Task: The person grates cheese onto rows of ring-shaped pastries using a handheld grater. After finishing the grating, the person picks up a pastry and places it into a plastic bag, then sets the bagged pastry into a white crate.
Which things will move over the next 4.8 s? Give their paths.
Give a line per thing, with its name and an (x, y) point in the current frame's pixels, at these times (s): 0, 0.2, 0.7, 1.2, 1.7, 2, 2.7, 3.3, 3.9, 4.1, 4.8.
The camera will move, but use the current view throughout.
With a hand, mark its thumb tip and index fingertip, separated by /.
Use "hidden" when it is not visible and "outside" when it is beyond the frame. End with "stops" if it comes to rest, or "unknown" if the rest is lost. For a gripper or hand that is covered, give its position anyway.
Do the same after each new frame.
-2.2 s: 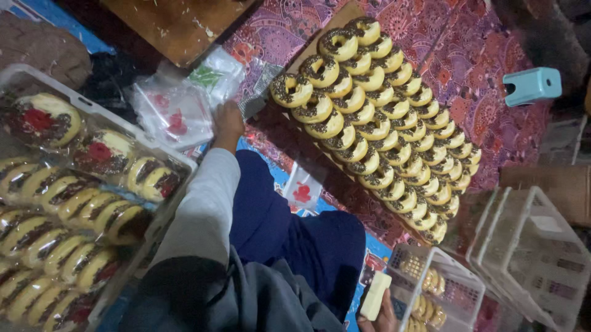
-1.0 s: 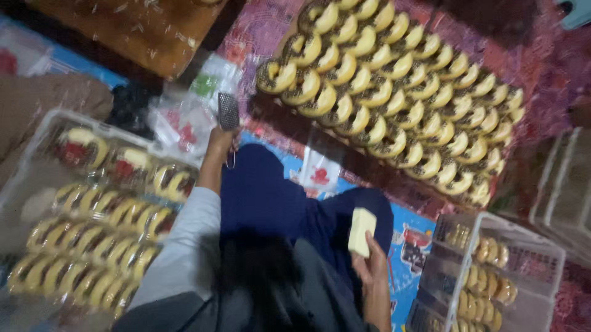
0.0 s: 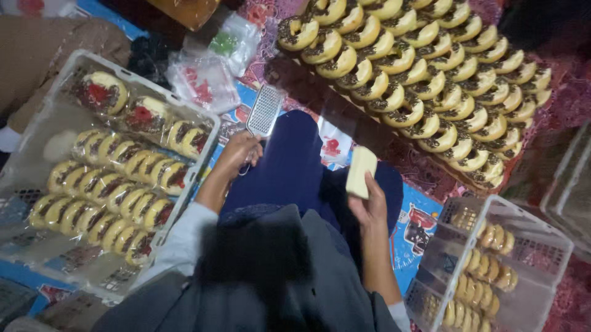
metal handheld grater: (265, 112) (265, 124) (223, 122) (226, 99) (282, 60) (302, 45) (300, 42) (266, 49) (281, 10) (271, 15) (320, 50)
pale yellow cheese block: (361, 172) (320, 131) (281, 99) (285, 122) (332, 59) (320, 28) (314, 33) (324, 30) (322, 33) (328, 28) (334, 40)
left hand: (257, 142)/(262, 146) (256, 155)/(265, 159) (213, 159)/(193, 129) (224, 128)/(230, 136) (276, 88)/(283, 91) (297, 69)/(302, 75) (298, 65)/(305, 67) (266, 77)/(271, 81) (282, 35)/(288, 42) (274, 37)/(281, 45) (319, 73)/(326, 72)
right hand: (368, 173)/(359, 167) (329, 131)/(314, 123) (279, 101)/(278, 98) (282, 125)/(289, 115) (331, 54)/(344, 45) (317, 25)/outside (312, 26)/outside (322, 22)/(339, 5) (327, 21)/(333, 28) (333, 15)/(338, 22) (332, 37)/(351, 9)

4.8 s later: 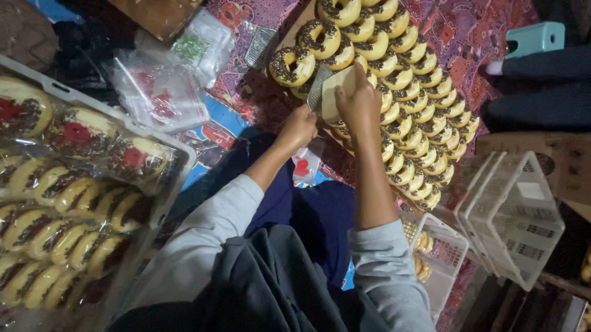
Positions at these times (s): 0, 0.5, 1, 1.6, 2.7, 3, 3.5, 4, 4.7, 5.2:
metal handheld grater: (318, 89) (307, 93) (322, 115) (322, 104) (334, 120) (324, 146) (361, 133) (351, 156) (372, 144) (348, 169)
pale yellow cheese block: (340, 92) (329, 82) (367, 92) (343, 99) (356, 115) (367, 112) (381, 133) (383, 128) (392, 140) (401, 138)
left hand: (314, 115)/(321, 113) (309, 116)/(311, 120) (313, 137)/(315, 144) (320, 128)/(324, 128) (331, 141)/(332, 145) (317, 164)/(319, 170) (356, 151)/(356, 157) (342, 174)/(342, 182) (367, 160)/(368, 167) (338, 187)/(339, 194)
right hand: (339, 90)/(362, 64) (328, 73)/(347, 52) (369, 89)/(389, 69) (344, 89)/(358, 75) (358, 107)/(373, 92) (373, 106)/(387, 93) (384, 127)/(398, 112) (390, 120)/(399, 110) (399, 132)/(408, 121) (407, 132)/(414, 126)

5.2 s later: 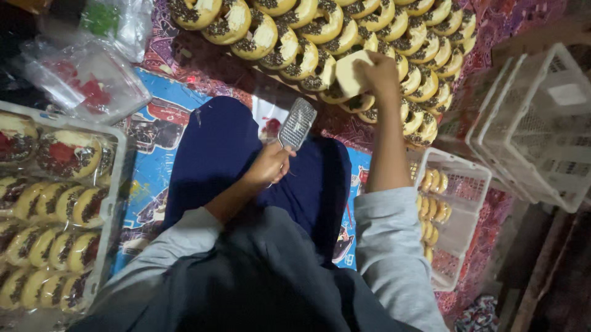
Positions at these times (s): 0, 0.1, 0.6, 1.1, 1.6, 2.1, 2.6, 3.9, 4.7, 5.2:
metal handheld grater: (296, 124) (300, 120) (300, 80) (292, 106) (298, 111) (275, 71) (275, 74) (338, 91) (340, 112) (345, 104)
pale yellow cheese block: (354, 73) (366, 72) (323, 74) (314, 67) (357, 67) (328, 68) (323, 70) (358, 85) (381, 92) (366, 92)
left hand: (288, 148)/(293, 155) (290, 142)/(295, 150) (296, 102)/(300, 110) (283, 131)/(289, 139) (287, 134)/(292, 143) (272, 101)/(278, 107) (272, 104)/(278, 109) (335, 115)/(334, 121) (329, 132)/(331, 141) (340, 127)/(343, 133)
right hand: (357, 64)/(368, 53) (367, 61)/(374, 53) (320, 69)/(338, 43) (312, 60)/(328, 38) (358, 58)/(365, 45) (325, 61)/(343, 39) (321, 61)/(339, 42) (355, 77)/(374, 59) (383, 82)/(397, 68) (367, 84)/(382, 68)

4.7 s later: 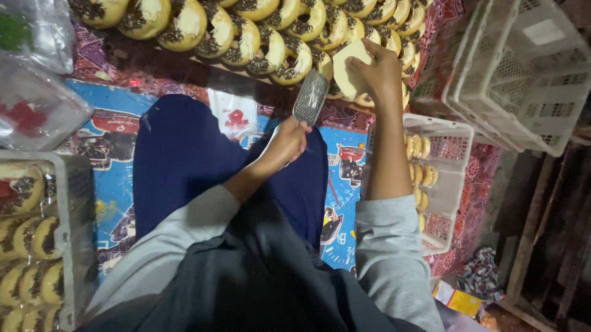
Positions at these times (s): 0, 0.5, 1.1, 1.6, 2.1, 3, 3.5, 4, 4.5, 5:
metal handheld grater: (310, 99) (315, 89) (325, 108) (339, 102) (329, 130) (337, 142) (368, 102) (360, 110) (374, 121) (378, 110)
pale yellow cheese block: (351, 69) (335, 72) (364, 79) (359, 85) (379, 88) (370, 90) (397, 99) (382, 93) (415, 108) (401, 100)
left hand: (302, 122)/(306, 130) (314, 115)/(318, 120) (317, 132)/(322, 140) (337, 126)/(340, 132) (319, 154)/(322, 162) (326, 161)/(328, 170) (361, 124)/(365, 131) (357, 133)/(356, 139) (365, 141)/(361, 146) (374, 130)/(376, 134)
right hand: (350, 58)/(365, 38) (334, 63)/(347, 42) (364, 70)/(380, 49) (358, 76)/(371, 57) (382, 80)/(391, 65) (370, 79)/(384, 63) (398, 93)/(412, 77) (384, 83)/(396, 69) (415, 101)/(427, 88) (400, 93)/(417, 76)

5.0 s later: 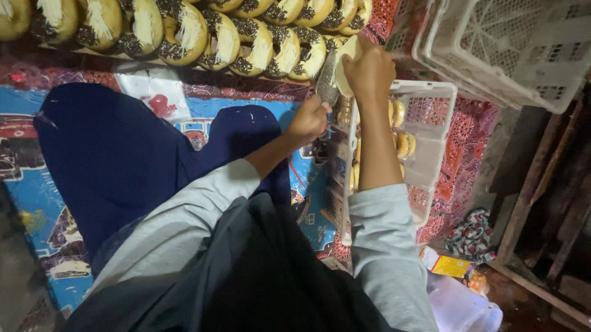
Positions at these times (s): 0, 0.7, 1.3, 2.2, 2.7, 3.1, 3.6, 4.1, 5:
metal handheld grater: (328, 79) (339, 103) (345, 87) (243, 100) outside outside outside outside outside
pale yellow cheese block: (347, 65) (383, 82) (366, 75) (360, 67) outside outside outside outside outside
left hand: (328, 104)/(330, 109) (333, 135)/(332, 132) (339, 115)/(338, 119) (229, 141)/(238, 144) outside outside outside outside outside/(23, 25)
right hand: (344, 57)/(362, 30) (382, 72)/(390, 58) (363, 66)/(378, 47) (372, 62)/(354, 45) outside outside outside outside outside

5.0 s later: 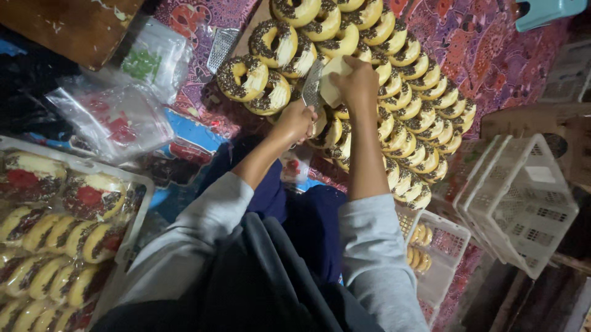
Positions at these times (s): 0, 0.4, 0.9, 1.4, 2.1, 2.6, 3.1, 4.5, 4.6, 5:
metal handheld grater: (313, 83) (299, 118) (330, 93) (322, 128) (352, 118) (366, 128) (370, 130) (380, 151) (392, 145) (384, 133)
pale yellow cheese block: (334, 80) (338, 78) (351, 93) (363, 91) (374, 105) (406, 122) (388, 119) (432, 139) (435, 143) (403, 137)
left hand: (311, 107)/(313, 116) (291, 142)/(295, 150) (328, 115)/(329, 123) (313, 150)/(316, 158) (346, 141)/(349, 145) (356, 148)/(357, 156) (363, 150)/(365, 154) (368, 171)/(369, 177) (382, 165)/(380, 171) (375, 155)/(377, 158)
right hand: (331, 76)/(347, 58) (334, 72)/(349, 55) (349, 88)/(364, 71) (363, 87)/(374, 71) (374, 101)/(386, 87) (403, 117)/(410, 105) (388, 112)/(398, 100) (432, 134)/(438, 124) (436, 137)/(443, 127) (403, 133)/(413, 119)

